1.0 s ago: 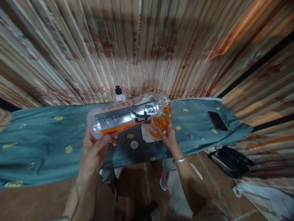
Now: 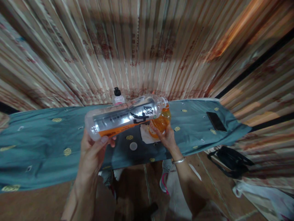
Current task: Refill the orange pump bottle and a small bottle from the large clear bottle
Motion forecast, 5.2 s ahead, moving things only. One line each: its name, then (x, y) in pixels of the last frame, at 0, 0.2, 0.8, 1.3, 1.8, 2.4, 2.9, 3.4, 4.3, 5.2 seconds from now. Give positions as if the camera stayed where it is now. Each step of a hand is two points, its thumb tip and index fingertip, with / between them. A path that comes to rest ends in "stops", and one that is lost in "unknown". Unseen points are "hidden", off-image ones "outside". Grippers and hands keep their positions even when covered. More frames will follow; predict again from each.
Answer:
large clear bottle: (125, 118) (125, 118) (131, 120) (129, 120) (123, 123) (122, 131) (116, 125) (111, 126) (110, 129) (110, 129)
left hand: (109, 135)/(103, 121) (109, 135)/(103, 120) (113, 134)/(116, 127) (109, 129)/(118, 126) (101, 132)/(115, 128) (105, 136)/(118, 132) (104, 134)/(113, 129) (104, 135)/(107, 130) (112, 150)/(109, 149) (166, 129)/(154, 113)
right hand: (153, 127)/(160, 120) (154, 127)/(160, 121) (153, 127)/(160, 120) (152, 128)/(163, 117) (158, 128)/(177, 113) (119, 140)/(130, 117) (109, 127)/(123, 119) (108, 134)/(119, 118) (143, 142)/(143, 129) (162, 132)/(161, 128)

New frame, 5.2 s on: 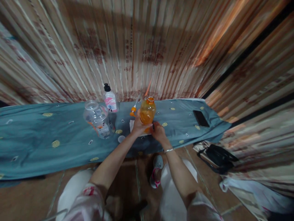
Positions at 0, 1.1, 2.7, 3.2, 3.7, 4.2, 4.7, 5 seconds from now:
orange bottle: (147, 114) (131, 119) hidden hidden (137, 120) stops
white tissue: (141, 130) (143, 130) (133, 118) (137, 120) (140, 121) (142, 123) (143, 129) (142, 126)
left hand: (153, 124)/(143, 110) (140, 131)/(129, 119) unknown
right hand: (151, 128)/(151, 125) (144, 126)/(144, 124) (137, 134)/(128, 123) (118, 108)/(119, 109) unknown

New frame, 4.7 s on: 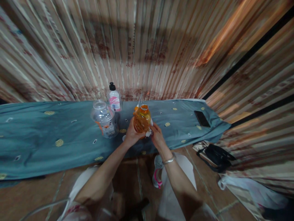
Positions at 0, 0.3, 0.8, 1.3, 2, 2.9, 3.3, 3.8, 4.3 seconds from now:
white tissue: (150, 128) (149, 125) (150, 127) (148, 136) (147, 132) (152, 130) stops
left hand: (148, 133)/(139, 117) (147, 133)/(138, 117) (147, 132)/(138, 117) (144, 132)/(135, 117) (148, 132)/(135, 116) (149, 133)/(134, 115) (148, 133)/(134, 115) stops
right hand: (148, 124)/(148, 123) (145, 116)/(144, 115) (150, 126)/(148, 123) (148, 133)/(146, 130) (148, 125)/(146, 123) (149, 125)/(148, 125) (150, 126)/(147, 125) (145, 122)/(143, 119) (136, 114)/(134, 108)

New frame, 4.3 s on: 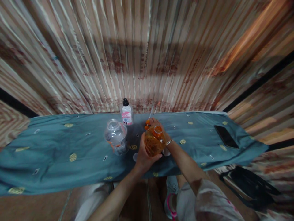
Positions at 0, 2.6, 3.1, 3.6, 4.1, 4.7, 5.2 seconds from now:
orange pump head: (148, 123) (160, 124) stops
right hand: (148, 127)/(145, 121) (153, 132)/(154, 127) (152, 133)/(157, 124) (154, 134)/(158, 125) (155, 134)/(158, 125) (153, 134)/(158, 125) (158, 132)/(154, 123)

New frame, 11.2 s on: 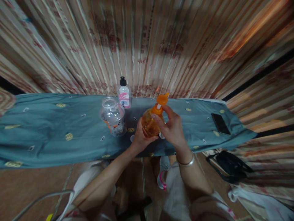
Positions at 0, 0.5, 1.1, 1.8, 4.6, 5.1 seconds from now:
orange bottle: (151, 123) (150, 123) (150, 123) (150, 123) (176, 95) (176, 97)
white tissue: (162, 136) (162, 136) (162, 136) (162, 136) (162, 136) (164, 129)
orange pump head: (160, 104) (160, 105) (159, 105) (159, 105) (188, 77) (190, 79)
left hand: (159, 137)/(145, 116) (159, 137)/(146, 116) (159, 137)/(145, 116) (159, 137)/(145, 116) (174, 106)/(170, 93) (167, 124)/(162, 110)
right hand: (151, 114)/(153, 107) (152, 114)/(153, 107) (149, 113)/(152, 108) (149, 113)/(151, 108) (178, 98)/(176, 91) (174, 96)/(181, 85)

